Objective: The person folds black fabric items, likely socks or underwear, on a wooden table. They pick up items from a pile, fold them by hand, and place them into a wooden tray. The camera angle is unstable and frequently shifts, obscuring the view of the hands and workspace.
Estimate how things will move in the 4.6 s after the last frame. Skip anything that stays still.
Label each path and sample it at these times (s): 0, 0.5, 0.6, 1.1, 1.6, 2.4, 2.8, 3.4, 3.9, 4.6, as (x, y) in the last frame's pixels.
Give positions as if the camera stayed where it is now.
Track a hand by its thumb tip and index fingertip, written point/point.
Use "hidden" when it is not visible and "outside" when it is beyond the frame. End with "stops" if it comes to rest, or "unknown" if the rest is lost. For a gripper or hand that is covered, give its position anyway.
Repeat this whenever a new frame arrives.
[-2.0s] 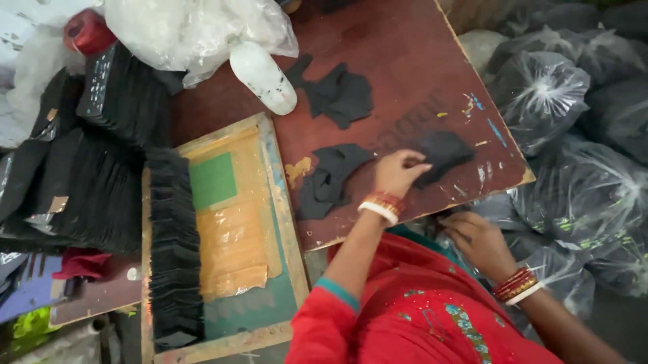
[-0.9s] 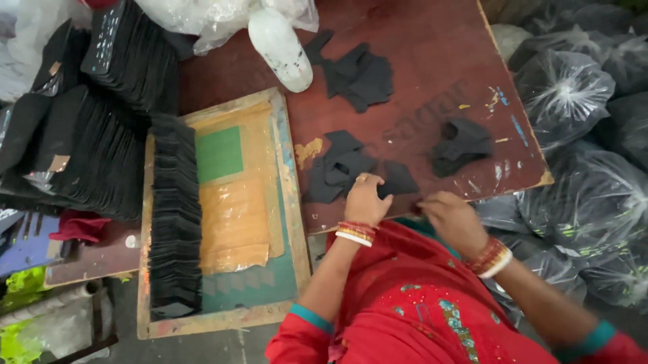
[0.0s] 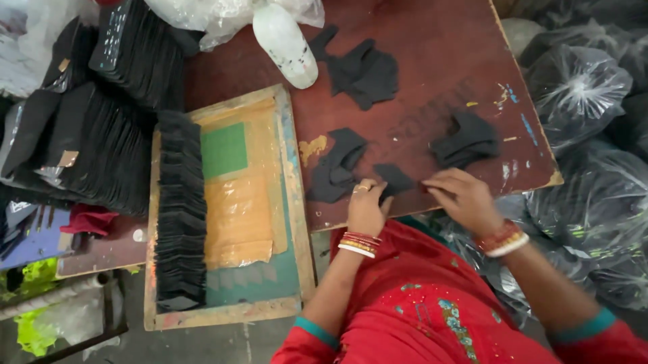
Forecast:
small dark red pad: (422, 187) (416, 202) (415, 205) (465, 210) (430, 193) (424, 204) (422, 209) (461, 210) stops
black fabric piece: (393, 180) (389, 180) (393, 183) (449, 147) hidden hidden hidden hidden hidden hidden
black fabric piece: hidden hidden hidden hidden (389, 195) (394, 180) (404, 177) hidden hidden hidden
black fabric piece: hidden hidden hidden hidden hidden hidden hidden (347, 138) (377, 181) (420, 155)
left hand: (388, 197)/(380, 182) (388, 201)/(371, 166) (392, 201)/(375, 167) (435, 163)/(417, 132) (365, 190)/(353, 164) (386, 193)/(381, 164) (389, 188)/(389, 174) (367, 146)/(348, 146) (376, 200)/(367, 184) (412, 170)/(403, 156)
right hand: (436, 190)/(431, 180) (409, 203)/(402, 197) (427, 213)/(418, 206) (475, 218)/(472, 207) (440, 198)/(435, 188) (406, 188)/(402, 181) (434, 213)/(429, 205) (470, 218)/(466, 206) (388, 190)/(387, 187) (466, 221)/(462, 211)

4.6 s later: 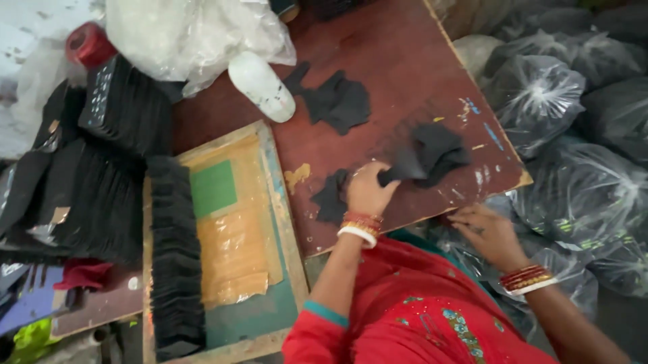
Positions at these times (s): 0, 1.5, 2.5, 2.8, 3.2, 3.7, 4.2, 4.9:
small dark red pad: (446, 219) hidden (451, 205) (395, 198) (411, 209) (430, 222) (452, 211) (435, 216)
black fabric piece: hidden hidden (369, 194) (360, 194) (355, 210) (383, 180) hidden hidden
black fabric piece: hidden (365, 161) (365, 161) (365, 161) (365, 161) (365, 161) (375, 172) (356, 202)
left hand: (397, 182)/(388, 170) (364, 221)/(357, 206) (368, 174)/(359, 170) (359, 218)/(358, 200) (354, 222)/(345, 215) (380, 194)/(369, 179) (392, 202)/(388, 195) (362, 216)/(346, 191)
right hand: (455, 227)/(450, 217) (377, 207)/(374, 203) (457, 211)/(453, 200) (405, 201)/(399, 194) (358, 203)/(360, 200) (439, 226)/(433, 216) (462, 214)/(460, 208) (364, 197)/(361, 194)

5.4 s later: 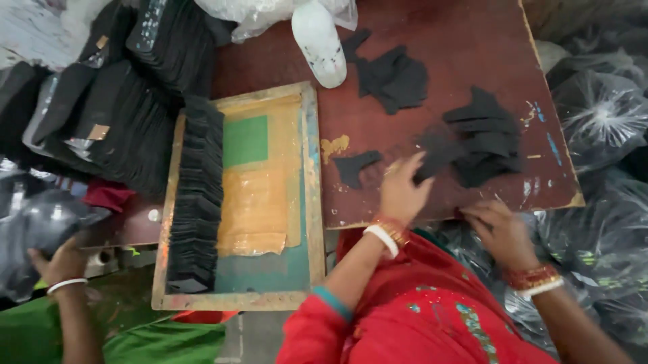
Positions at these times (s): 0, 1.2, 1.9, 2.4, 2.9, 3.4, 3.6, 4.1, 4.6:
small dark red pad: (459, 213) hidden (466, 179) (467, 178) (463, 179) (459, 182) stops
black fabric piece: (354, 167) (382, 179) hidden hidden hidden hidden hidden hidden hidden
left hand: (432, 179)/(422, 151) (388, 193)/(376, 189) (474, 88)/(450, 63) (420, 107)/(410, 77) (367, 178)/(394, 160) (374, 153)/(351, 149) (395, 157)/(367, 143) (380, 177)/(360, 165) (401, 195)/(394, 176)
right hand: (468, 220)/(462, 209) (392, 177)/(387, 173) (475, 185)/(472, 177) (474, 179)/(472, 175) (480, 173)/(478, 166) (467, 187)/(465, 180) (466, 191)/(462, 182) (464, 191)/(459, 183) (421, 192)/(417, 186)

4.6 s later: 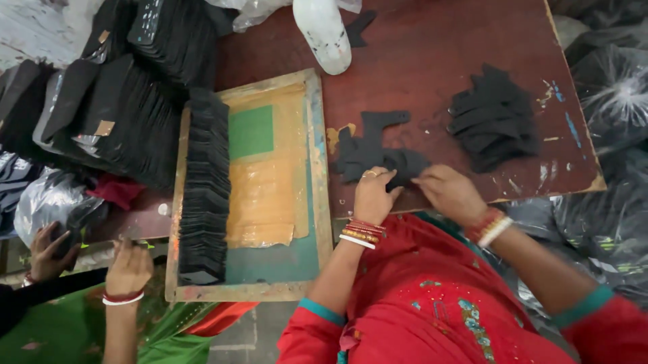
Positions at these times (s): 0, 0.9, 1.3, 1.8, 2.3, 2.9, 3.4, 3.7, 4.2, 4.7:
small dark red pad: (458, 179) (465, 182) (467, 183) (468, 183) (470, 184) (462, 186) (455, 188) (465, 188) (470, 193) (476, 198)
black fabric piece: hidden hidden hidden hidden (409, 168) (405, 168) (413, 171) (461, 122) (461, 122) hidden
black fabric piece: hidden hidden hidden hidden hidden hidden hidden (412, 179) (394, 185) hidden
left hand: (401, 190)/(394, 171) (410, 184)/(394, 172) (405, 194)/(396, 180) (405, 192)/(396, 179) (409, 183)/(393, 171) (402, 192)/(392, 180) (407, 189)/(396, 175) (419, 158)/(401, 147) (396, 199)/(384, 191) (414, 138)/(390, 137)
right hand: (421, 187)/(417, 181) (476, 187)/(472, 178) (412, 177)/(410, 173) (431, 190)/(425, 183) (482, 184)/(475, 177) (423, 191)/(417, 181) (462, 199)/(453, 189) (474, 193)/(467, 183) (411, 192)/(399, 181) (489, 207)/(480, 196)

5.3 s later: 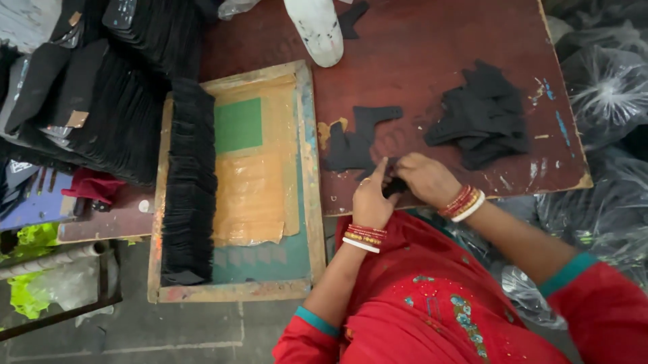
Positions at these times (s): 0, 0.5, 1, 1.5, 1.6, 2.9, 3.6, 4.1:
small dark red pad: (455, 199) (447, 201) (431, 196) (416, 191) (447, 192) (429, 182) stops
black fabric piece: (391, 178) (435, 140) hidden hidden hidden hidden hidden hidden
black fabric piece: hidden (368, 179) (390, 174) (392, 172) (422, 151) hidden hidden hidden
black fabric piece: (374, 117) (374, 117) (374, 117) (374, 117) (374, 117) (407, 160) hidden hidden
black fabric piece: (344, 150) (344, 150) (344, 150) (344, 150) (344, 150) (344, 150) (385, 158) (387, 160)
left hand: (398, 197)/(385, 158) (435, 157)/(411, 112) (384, 195)/(379, 178) (387, 193)/(369, 154) (415, 171)/(399, 127) (401, 182)/(391, 168) (380, 189)/(378, 171) (383, 183)/(380, 172)
right hand: (404, 183)/(397, 175) (462, 213)/(448, 202) (422, 188)/(410, 180) (435, 201)/(420, 193) (457, 205)/(445, 194) (443, 196)/(429, 188) (408, 185)/(399, 176) (445, 198)/(432, 189)

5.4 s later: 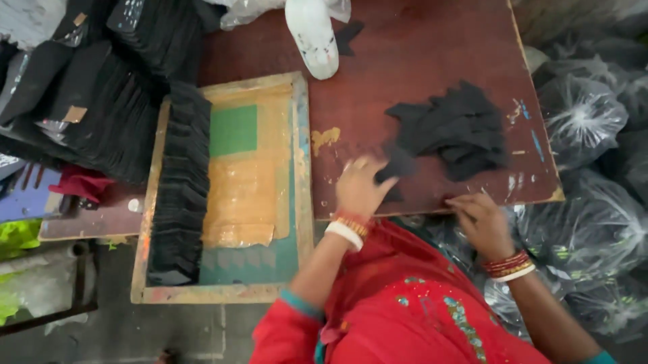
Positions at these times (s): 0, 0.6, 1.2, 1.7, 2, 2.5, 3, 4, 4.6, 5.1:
small dark red pad: (449, 203) (455, 187) (462, 170) (472, 167) (464, 160) (440, 170) (416, 181) (428, 178) stops
pile of black fabric pieces: (453, 129) (453, 129) (453, 129) (453, 129) (453, 129) (453, 129) (453, 129) (446, 126) (448, 131) (418, 115)
black fabric piece: (347, 37) (347, 37) (347, 37) (345, 46) (351, 121) (357, 165) (363, 165) (449, 61) hidden hidden
black fabric piece: (393, 193) (372, 192) hidden hidden hidden hidden hidden hidden hidden hidden
left hand: (395, 179)/(385, 163) (374, 206)/(365, 196) (416, 128)/(396, 99) (378, 44)/(365, 35) (366, 153)/(358, 151) (360, 182)/(347, 178) (360, 184)/(348, 177) (432, 152)/(421, 137) (437, 147)/(412, 110) (410, 137)/(368, 87)
right hand: (456, 211)/(448, 201) (384, 195)/(379, 189) (467, 181)/(464, 171) (474, 182)/(472, 171) (468, 173)/(465, 165) (368, 171)/(359, 165) (426, 184)/(418, 177) (451, 74)/(461, 61) (453, 96)/(468, 111) (412, 115)/(422, 80)

